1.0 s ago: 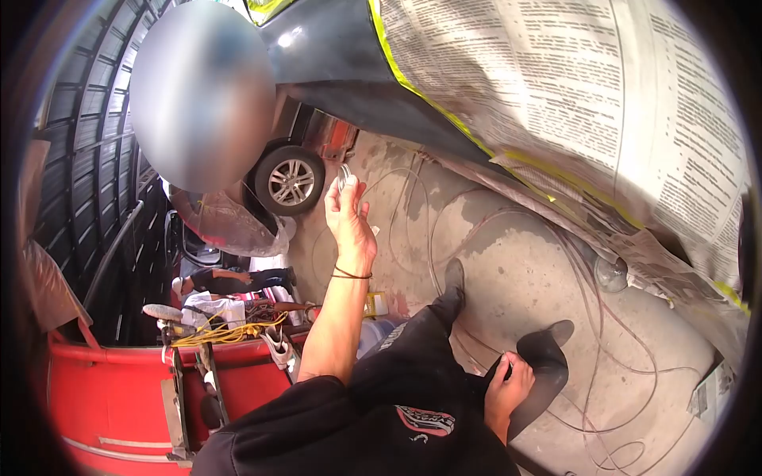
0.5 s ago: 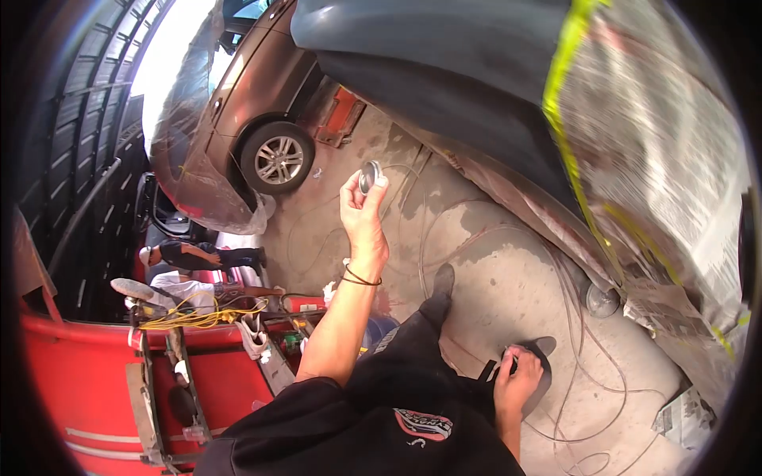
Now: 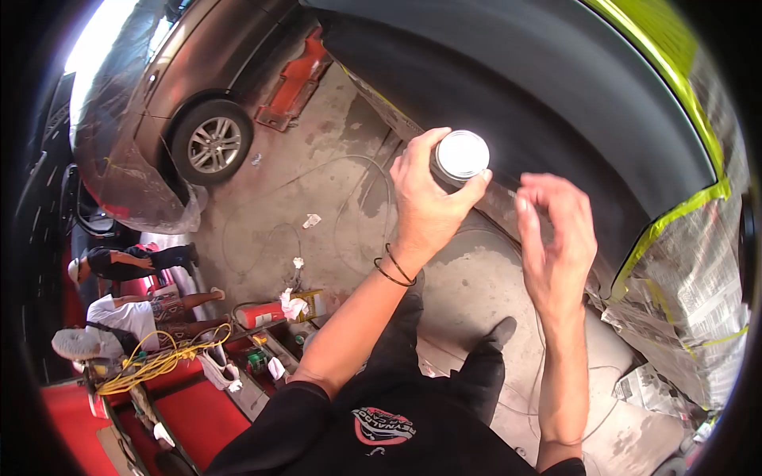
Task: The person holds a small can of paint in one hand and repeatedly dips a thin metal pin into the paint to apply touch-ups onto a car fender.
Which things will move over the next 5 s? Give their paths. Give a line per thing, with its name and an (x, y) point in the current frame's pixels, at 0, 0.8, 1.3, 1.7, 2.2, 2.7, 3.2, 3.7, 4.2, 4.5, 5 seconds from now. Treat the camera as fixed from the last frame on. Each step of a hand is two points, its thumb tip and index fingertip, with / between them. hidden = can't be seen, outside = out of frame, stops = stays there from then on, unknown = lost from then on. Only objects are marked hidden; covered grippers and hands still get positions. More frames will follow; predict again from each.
small metal paint can: (460, 159) (442, 146) (420, 146) (410, 160) (415, 202) (416, 205) (415, 201) (414, 198) (408, 195) stops
thin metal pin: (513, 194) (441, 134) (417, 147) (454, 53) (444, 29) stops
left hand: (480, 174)/(446, 132) (463, 159)/(426, 120) (443, 159)/(403, 125) (428, 176)/(391, 135) (431, 219)/(398, 175) (431, 224)/(398, 180) (430, 218)/(398, 174) (430, 215)/(397, 172) (425, 212)/(391, 170) stops
right hand: (523, 205)/(529, 198) (456, 136)/(460, 127) (429, 154)/(426, 144) (460, 59)/(461, 48) (449, 28)/(451, 20) stops

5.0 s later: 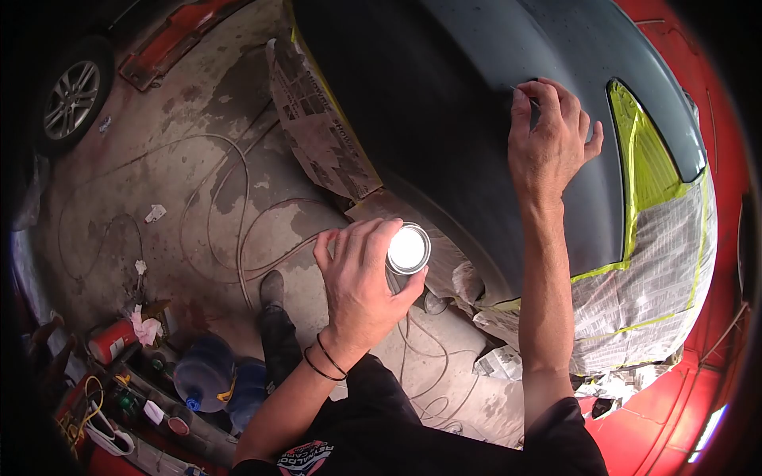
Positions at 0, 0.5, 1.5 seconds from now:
small metal paint can: (407, 251) (411, 250) (420, 217)
thin metal pin: (513, 88) (515, 89) (498, 116)
left hand: (412, 268)/(398, 221) (415, 267)/(404, 219) (423, 234)/(412, 183)
right hand: (520, 93)/(524, 91) (520, 93)/(525, 91) (508, 125)/(512, 120)

